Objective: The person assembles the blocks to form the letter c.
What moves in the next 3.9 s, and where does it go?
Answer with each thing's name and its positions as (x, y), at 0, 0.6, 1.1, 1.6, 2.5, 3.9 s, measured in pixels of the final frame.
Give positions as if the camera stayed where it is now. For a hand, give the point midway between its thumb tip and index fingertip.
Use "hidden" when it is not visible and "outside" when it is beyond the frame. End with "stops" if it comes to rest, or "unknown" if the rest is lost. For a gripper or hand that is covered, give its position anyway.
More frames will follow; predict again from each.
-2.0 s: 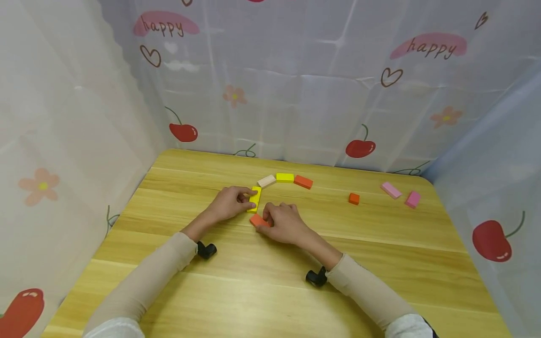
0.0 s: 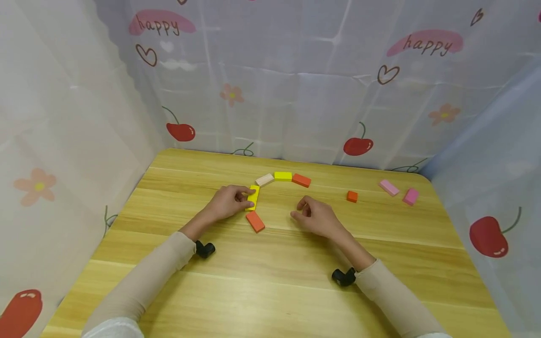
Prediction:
light pink block: (389, 187) (389, 187) (389, 187) (389, 187) (390, 187) (378, 193)
right hand: (297, 213) (336, 208) (375, 200) (396, 190) (398, 192) (385, 196)

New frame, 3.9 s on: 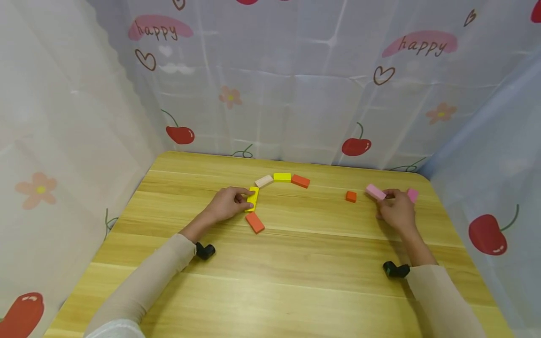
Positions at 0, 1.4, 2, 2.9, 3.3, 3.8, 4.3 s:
light pink block: (375, 192) (345, 201) (328, 207) (308, 219) (299, 222) (288, 227) (278, 230)
right hand: (383, 196) (353, 206) (337, 212) (316, 221) (308, 224) (296, 229) (287, 232)

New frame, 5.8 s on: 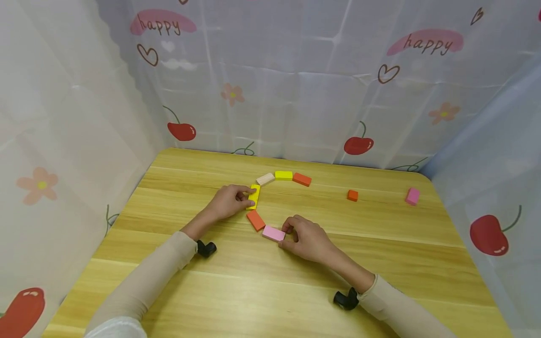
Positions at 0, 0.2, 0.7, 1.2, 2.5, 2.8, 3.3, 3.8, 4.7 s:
right hand: (283, 239) (283, 239) (292, 240) (319, 231) (417, 200) (420, 201) (415, 197) (417, 199) (412, 203)

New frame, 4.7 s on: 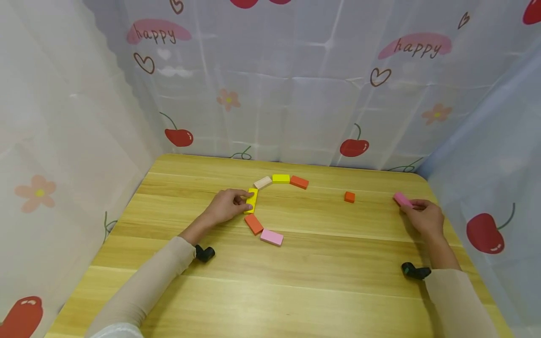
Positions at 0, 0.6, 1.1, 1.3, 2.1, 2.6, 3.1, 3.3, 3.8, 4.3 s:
dark pink block: (403, 201) (393, 206) (385, 210) (378, 213) (352, 222) (337, 226) (323, 229) (317, 232) (306, 236) (299, 238)
right hand: (408, 203) (398, 208) (390, 212) (383, 215) (356, 223) (343, 225) (330, 229) (324, 232) (312, 236) (305, 237)

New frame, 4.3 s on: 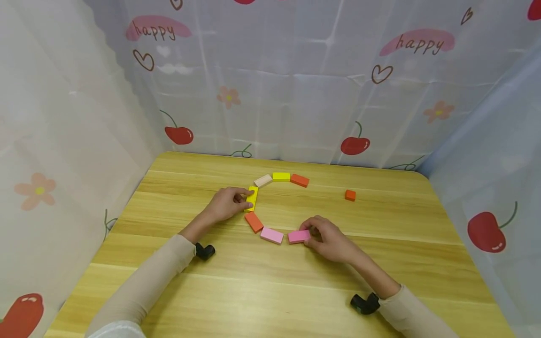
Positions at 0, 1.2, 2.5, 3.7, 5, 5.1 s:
small orange cube: (350, 195) (350, 195) (350, 195) (350, 195) (337, 214) (335, 216)
right hand: (305, 236) (301, 238) (355, 198) (353, 196) (339, 215) (337, 216)

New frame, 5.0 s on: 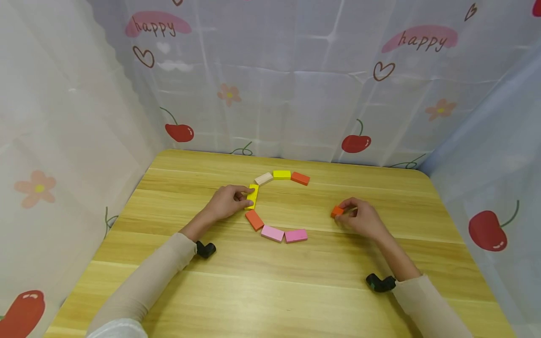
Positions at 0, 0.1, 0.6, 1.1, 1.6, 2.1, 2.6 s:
small orange cube: (337, 212) (336, 214) (322, 221) (315, 224) (312, 226) stops
right hand: (340, 213) (338, 215) (325, 223) (319, 225) (315, 226) (314, 228) (315, 223)

